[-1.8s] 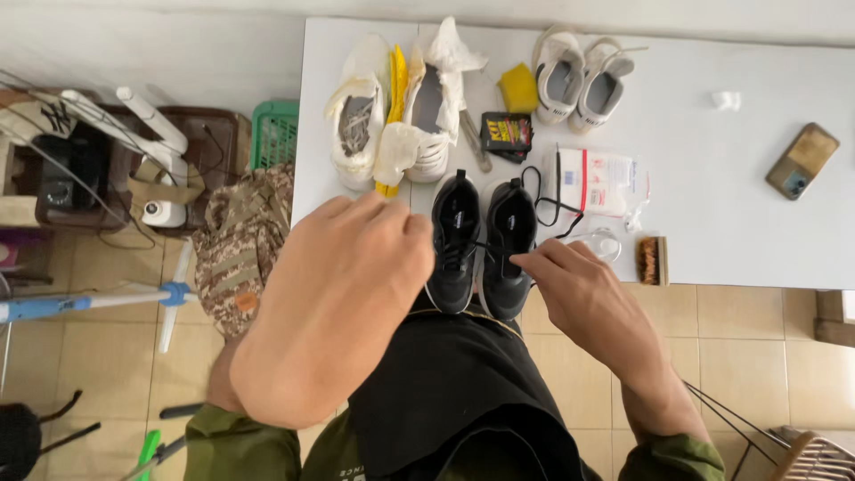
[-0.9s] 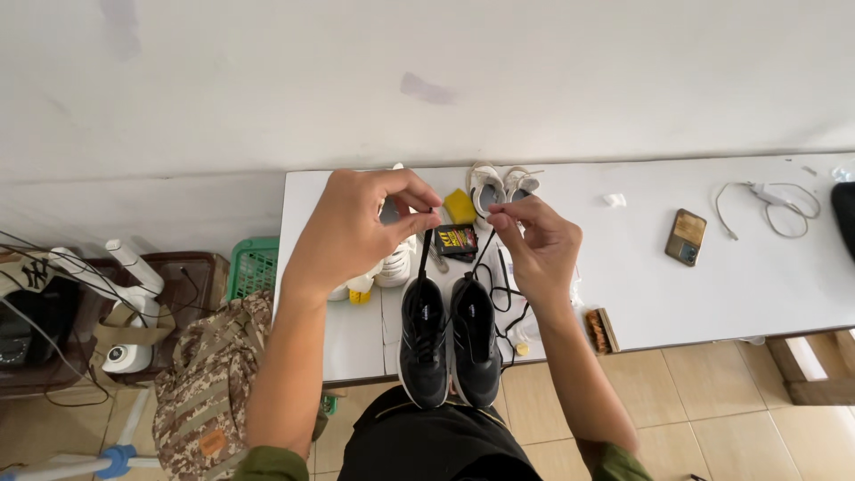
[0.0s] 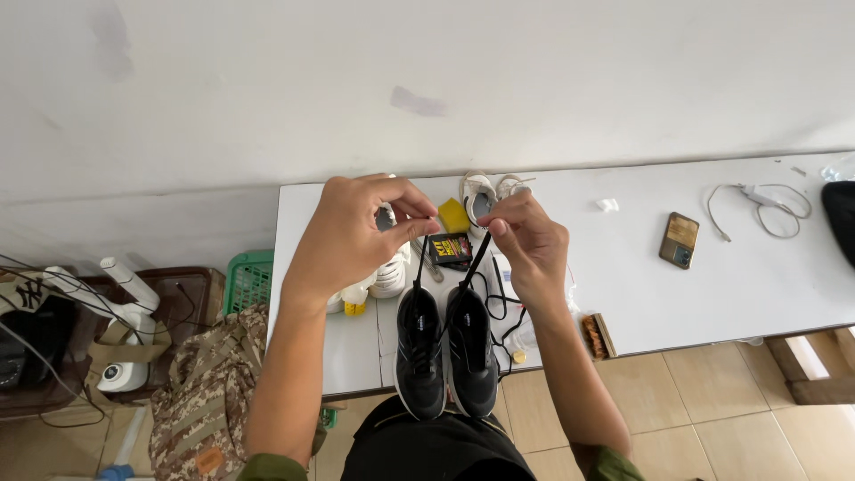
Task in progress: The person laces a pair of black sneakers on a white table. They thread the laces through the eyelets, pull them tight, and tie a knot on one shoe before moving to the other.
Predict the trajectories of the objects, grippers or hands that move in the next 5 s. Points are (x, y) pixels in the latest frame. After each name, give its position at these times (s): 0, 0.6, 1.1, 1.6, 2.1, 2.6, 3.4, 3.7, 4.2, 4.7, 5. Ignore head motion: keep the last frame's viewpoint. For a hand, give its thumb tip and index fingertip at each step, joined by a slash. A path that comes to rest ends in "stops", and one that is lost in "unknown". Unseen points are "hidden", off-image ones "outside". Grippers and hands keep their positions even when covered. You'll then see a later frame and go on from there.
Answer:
black shoelace: (422, 347) (422, 343) (415, 354) (417, 355) (418, 350) (421, 351) (419, 352) (408, 350) (435, 333) (431, 343) (432, 350)
left hand: (441, 233)/(437, 222) (406, 386)/(405, 377) (413, 346)/(405, 339) (406, 338)/(406, 336) (339, 369)/(343, 363) (397, 331)/(394, 345) (406, 358)/(392, 341) (401, 360)/(399, 339) (420, 340)/(421, 331) (443, 329)/(441, 326) (431, 333)/(428, 339)
right hand: (494, 217)/(480, 224) (448, 321)/(446, 318) (414, 338)/(418, 341) (414, 341)/(419, 343) (449, 348)/(451, 340) (434, 340)/(442, 351) (414, 331)/(423, 339) (400, 359)/(406, 350) (475, 319)/(476, 318) (444, 325)/(437, 322) (454, 320)/(449, 331)

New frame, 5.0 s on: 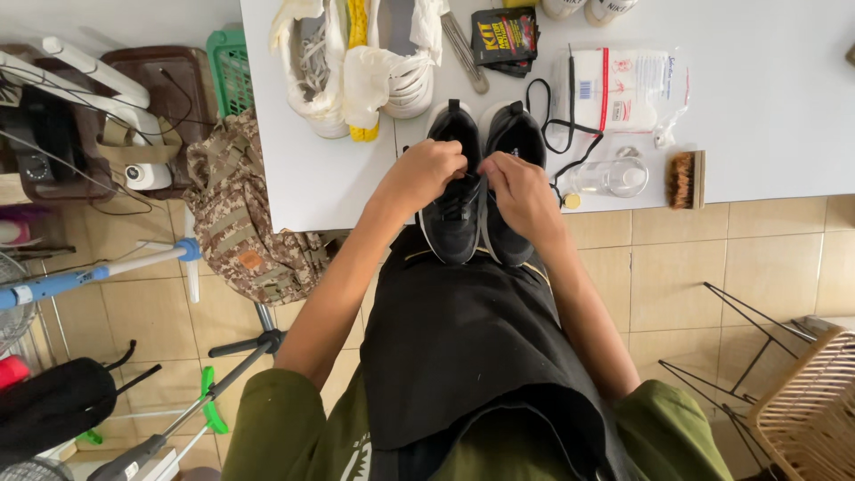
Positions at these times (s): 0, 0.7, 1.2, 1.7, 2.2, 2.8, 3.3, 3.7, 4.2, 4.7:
black shoelace: (458, 194) (461, 196) (459, 198) (453, 200) (452, 197) (448, 195) (448, 193) (448, 193) (434, 204) (445, 230)
left hand: (458, 168)/(454, 176) (472, 167)/(464, 178) (450, 207)/(433, 207) (440, 205)/(430, 198) (427, 187)/(434, 192) (423, 195)/(420, 179) (419, 180)/(412, 195) (395, 186)/(398, 198) (285, 197)/(307, 249) (463, 111)/(460, 85)
right hand: (491, 160)/(482, 172) (476, 185)/(480, 171) (555, 218)/(559, 215) (478, 188)/(492, 192) (476, 186)/(477, 180) (486, 205)/(482, 184) (494, 183)/(503, 196) (479, 189)/(493, 189) (522, 196)/(512, 187) (539, 110)/(537, 105)

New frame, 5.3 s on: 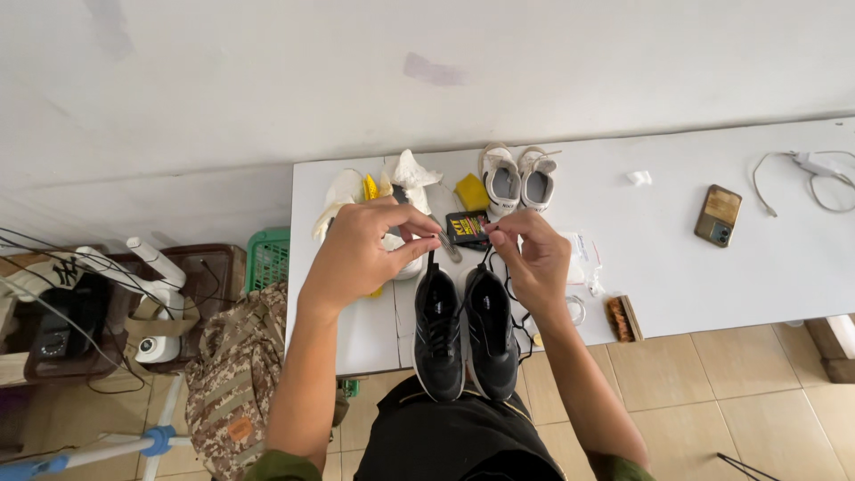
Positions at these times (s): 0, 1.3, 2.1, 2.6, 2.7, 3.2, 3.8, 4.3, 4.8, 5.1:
black shoelace: (442, 326) (437, 307) (436, 313) (435, 336) (434, 342) (434, 330) (434, 332) (434, 328) stops
left hand: (436, 246)/(439, 237) (479, 252)/(476, 222) (451, 277)/(448, 281) (419, 344)/(412, 312) (427, 339)/(420, 306) (397, 319)/(398, 316) (396, 321)/(398, 317) (388, 327)/(388, 329) (433, 304)/(437, 299) (443, 327)/(438, 289)
right hand: (491, 228)/(488, 230) (458, 258)/(455, 265) (469, 272)/(459, 283) (465, 328)/(473, 308) (445, 343)/(461, 332) (469, 335)/(475, 328) (506, 346)/(501, 335) (468, 319)/(474, 336) (426, 325)/(428, 302) (437, 302)/(437, 300)

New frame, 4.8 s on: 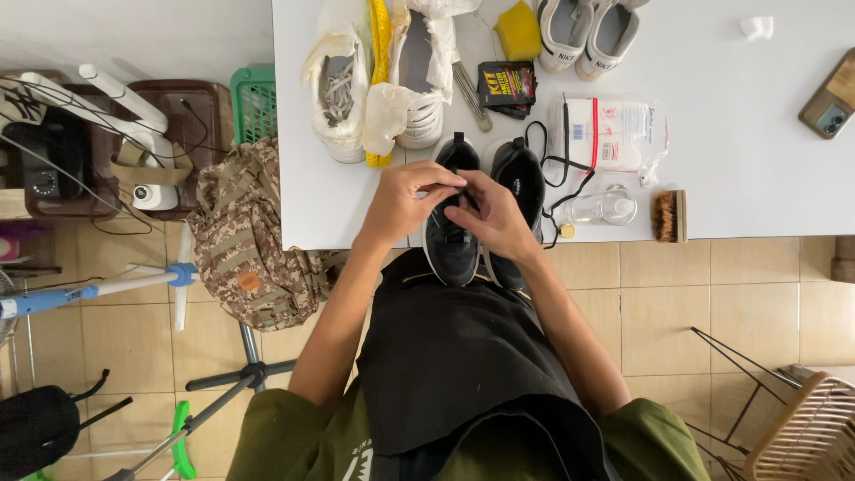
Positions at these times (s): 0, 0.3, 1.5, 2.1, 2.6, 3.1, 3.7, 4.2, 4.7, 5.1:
black sneaker: (453, 214) (453, 214) (453, 214) (453, 214) (454, 208) (540, 202) (727, 150) (748, 157) stops
black shoelace: (454, 210) (455, 210) (455, 200) (459, 208) (451, 208) (549, 207) (694, 175) (773, 158) stops
left hand: (458, 187)/(465, 182) (466, 214)/(465, 167) (455, 190)/(452, 181) (420, 186)/(416, 195) (437, 190)/(424, 182) (517, 206)/(520, 166) (737, 145)/(736, 106) (730, 120)/(737, 112) (527, 193)/(538, 166) (532, 181)/(533, 173)
right hand: (446, 210)/(450, 182) (462, 183)/(462, 179) (457, 189)/(455, 184) (490, 213)/(503, 219) (452, 192)/(458, 166) (550, 207)/(577, 217) (763, 135)/(777, 134) (790, 195)/(777, 196) (542, 209)/(540, 172) (557, 212)/(555, 204)

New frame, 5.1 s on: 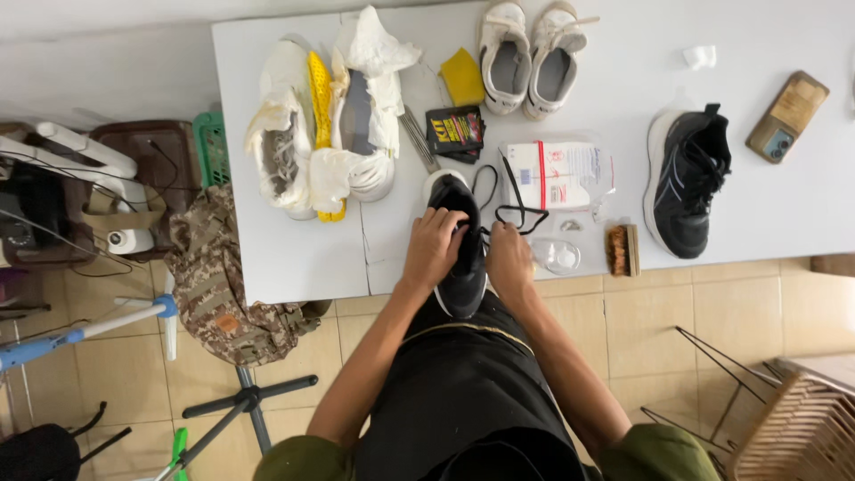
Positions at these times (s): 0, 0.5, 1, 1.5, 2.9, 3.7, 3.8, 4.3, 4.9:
black shoelace: (510, 214) (475, 241) (390, 244) (415, 239) (370, 254) (360, 243) stops
left hand: (467, 227)/(467, 219) (448, 250)/(452, 255) (399, 258)/(390, 196) (361, 228)/(355, 240) (487, 273)/(478, 279) (468, 258)/(465, 250) (467, 258)/(467, 250) (474, 266)/(465, 260) (473, 266)/(454, 255)
right hand: (500, 249)/(498, 241) (515, 229)/(505, 249) (459, 254)/(465, 268) (506, 255)/(505, 283) (481, 269)/(479, 260) (484, 273)/(484, 273) (482, 273)/(483, 274) (477, 276)/(477, 284) (469, 276)/(479, 291)

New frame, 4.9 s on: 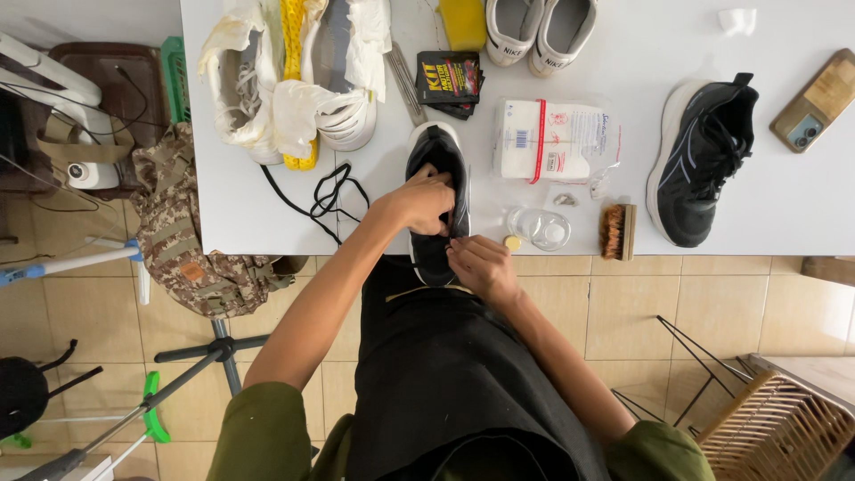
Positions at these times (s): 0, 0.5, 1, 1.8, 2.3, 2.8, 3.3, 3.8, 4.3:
black shoelace: (327, 198) (328, 200) (329, 199) (325, 198) (326, 201) (328, 203) (354, 224) (347, 207) (360, 214)
left hand: (453, 235)/(433, 221) (461, 231)/(433, 221) (460, 232)/(433, 220) (454, 230)/(441, 221) (457, 244)/(437, 223) (442, 221)/(429, 221) (353, 22)/(360, 23) (448, 251)/(431, 249) (417, 251)/(441, 257)
right hand: (446, 245)/(455, 262) (453, 249)/(455, 253) (459, 244)/(459, 251) (449, 250)/(453, 244) (457, 245)/(459, 252) (457, 246)/(449, 237) (457, 246)/(451, 224) (445, 256)/(449, 244) (444, 245)/(453, 251)

